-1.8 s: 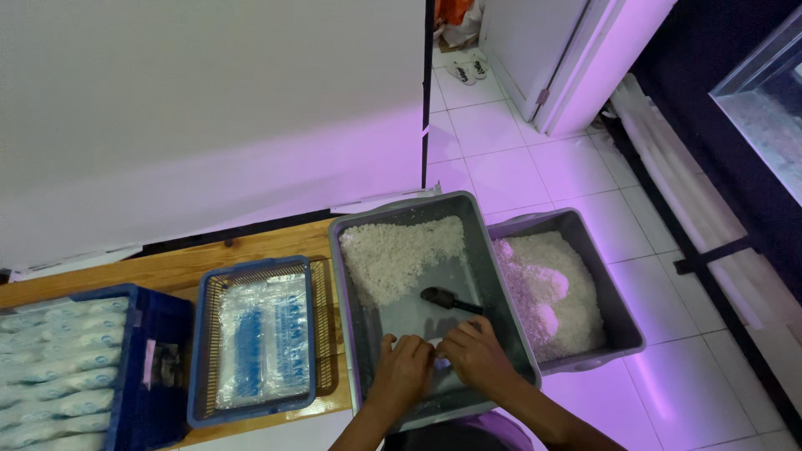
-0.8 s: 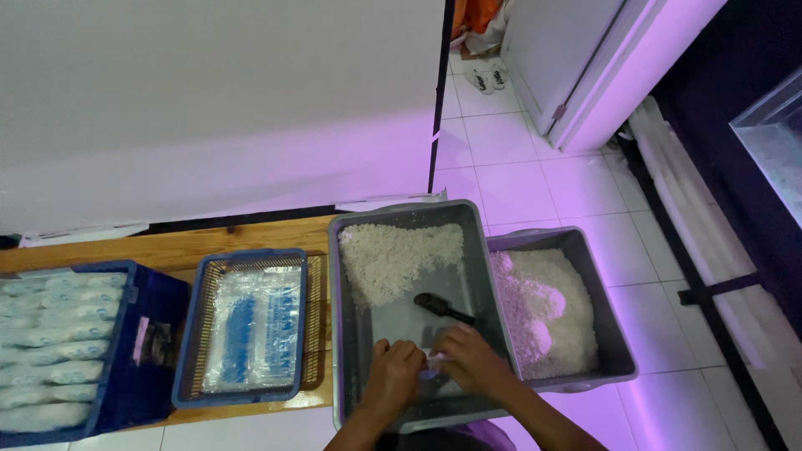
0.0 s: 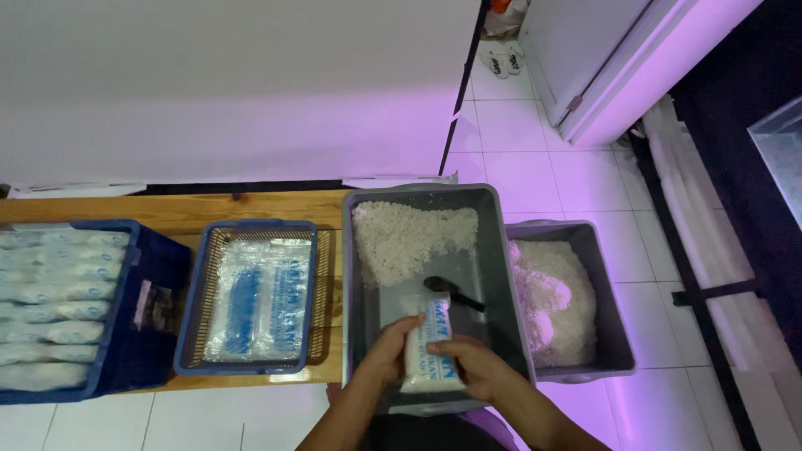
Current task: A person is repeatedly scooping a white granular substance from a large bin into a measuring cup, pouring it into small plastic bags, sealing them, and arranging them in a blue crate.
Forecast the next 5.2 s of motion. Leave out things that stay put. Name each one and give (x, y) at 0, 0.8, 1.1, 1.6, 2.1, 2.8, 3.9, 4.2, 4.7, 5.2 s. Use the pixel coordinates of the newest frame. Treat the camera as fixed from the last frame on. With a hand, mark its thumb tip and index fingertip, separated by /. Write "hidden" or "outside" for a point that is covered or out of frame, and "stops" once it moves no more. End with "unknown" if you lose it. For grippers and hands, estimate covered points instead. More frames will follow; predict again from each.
filled salt bag with blue print: (432, 347) (296, 348) (288, 356) (255, 369) (143, 364) (87, 345) outside outside outside outside
left hand: (425, 318)/(433, 323) (311, 317)/(319, 316) (303, 330)/(306, 320) (282, 355)/(282, 334) (189, 351)/(192, 321) (125, 333)/(143, 305) outside outside outside outside
right hand: (428, 350)/(421, 343) (303, 387)/(309, 363) (299, 396)/(299, 374) (289, 343)/(300, 312) (179, 326)/(180, 285) (121, 371)/(131, 377) outside outside outside outside

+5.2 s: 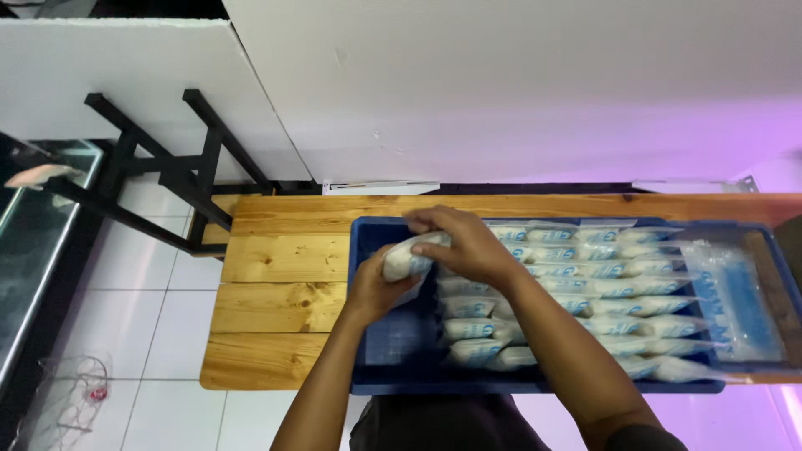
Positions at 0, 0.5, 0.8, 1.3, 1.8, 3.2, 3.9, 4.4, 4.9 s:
filled salt bag with blue print: (411, 261) (410, 244) (413, 241) (412, 242) (412, 243) (420, 233) stops
left hand: (422, 281)/(408, 250) (426, 253)/(413, 231) (430, 253)/(407, 241) (426, 252)/(409, 244) (424, 255)/(408, 247) (576, 351)/(563, 297) (660, 339)/(645, 309) (679, 333)/(669, 310) (741, 323)/(725, 302)
right hand: (411, 251)/(410, 217) (418, 229)/(418, 229) (419, 231)/(420, 230) (417, 233)/(421, 233) (421, 234)/(423, 232) (547, 342)/(550, 309) (653, 327)/(653, 326) (712, 296)/(697, 298) (658, 309)/(674, 288)

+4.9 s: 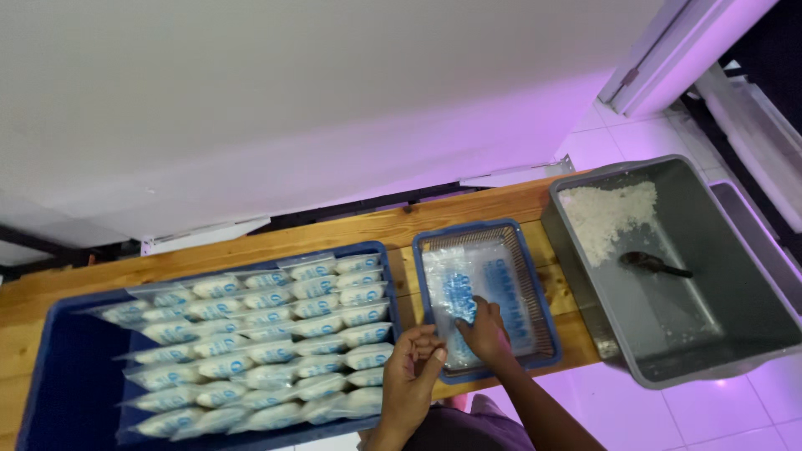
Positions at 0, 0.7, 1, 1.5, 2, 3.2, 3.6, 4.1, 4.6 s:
clear plastic zip bag with blue print: (456, 301) (461, 308) (494, 306) (656, 294) (708, 278) (612, 276) (605, 279) (606, 282) (620, 279)
black scoop: (649, 263) (649, 263) (649, 263) (649, 263) (649, 263) (625, 272) (624, 250) (610, 222) (642, 228)
left hand: (442, 351)/(435, 329) (481, 332)/(439, 307) (531, 320)/(468, 271) (699, 321)/(638, 256) (711, 287)/(704, 249) (637, 278)/(594, 252) (632, 286)/(587, 256) (634, 291)/(594, 260) (646, 290)/(604, 261)
right hand: (456, 322)/(474, 296) (482, 314)/(483, 310) (527, 335)/(529, 337) (710, 292)/(697, 287) (728, 295)/(738, 300) (651, 283)/(649, 284) (629, 278)/(628, 285) (619, 241)/(616, 248) (667, 244)/(654, 245)

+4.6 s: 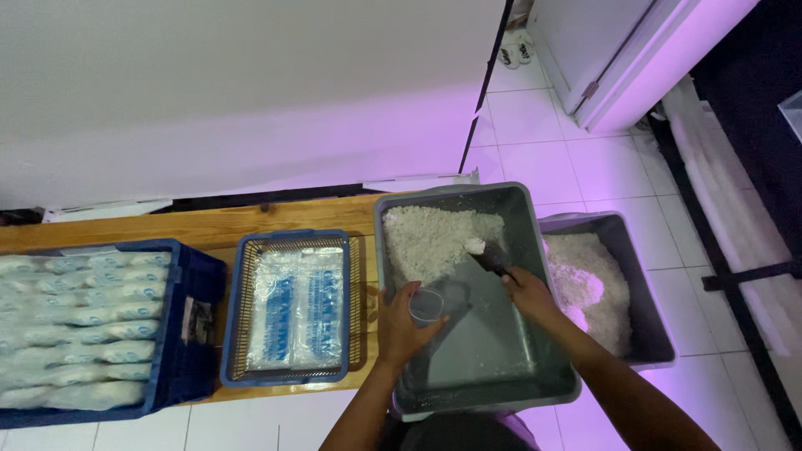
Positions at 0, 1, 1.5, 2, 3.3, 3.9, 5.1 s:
black scoop: (484, 256) (441, 299) (494, 287) (477, 249) (469, 266) (500, 235) (455, 282)
right hand: (506, 276)/(503, 274) (460, 302)/(461, 294) (509, 305)/(508, 309) (484, 262)/(488, 262) (494, 292)/(499, 280) (501, 247)/(507, 245) (491, 285)/(484, 277)

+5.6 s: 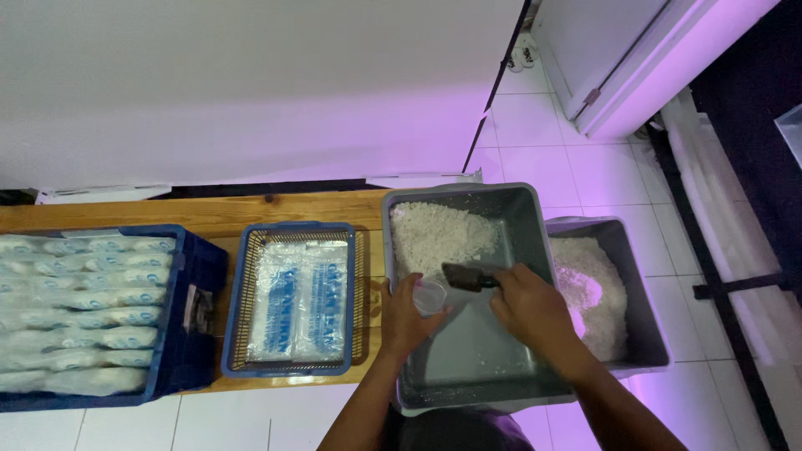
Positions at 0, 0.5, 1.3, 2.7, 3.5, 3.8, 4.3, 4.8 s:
black scoop: (465, 277) (476, 253) (480, 267) (499, 250) (486, 244) (469, 266) (441, 284) (477, 287)
right hand: (494, 292)/(497, 282) (484, 266)/(490, 268) (509, 277)/(507, 271) (512, 269)/(514, 267) (508, 260)/(508, 254) (502, 270)/(498, 261) (469, 286)/(466, 280) (495, 302)/(498, 302)

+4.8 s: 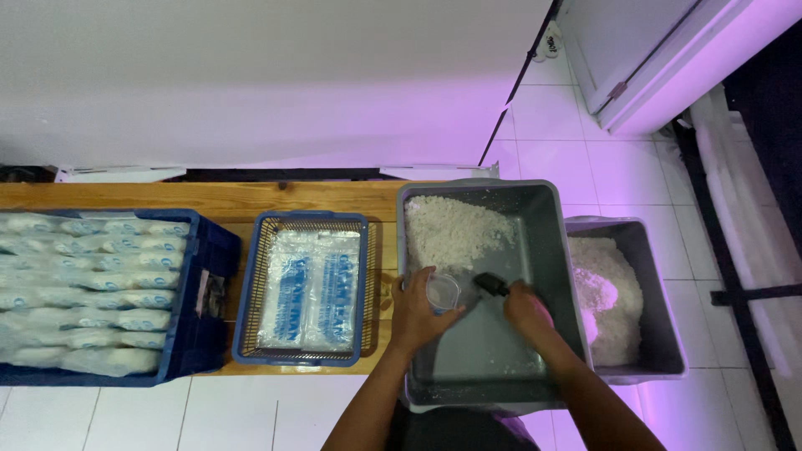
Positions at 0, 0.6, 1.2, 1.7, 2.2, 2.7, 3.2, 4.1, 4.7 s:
black scoop: (491, 284) (482, 252) (459, 278) (500, 256) (468, 241) (497, 250) (457, 278) (503, 235) (498, 236)
right hand: (509, 300)/(512, 300) (505, 269)/(503, 260) (483, 275)/(486, 274) (520, 272)/(528, 270) (482, 247)/(484, 247) (528, 259)/(522, 250) (478, 275)/(485, 276) (519, 243)/(521, 242) (517, 248)/(515, 240)

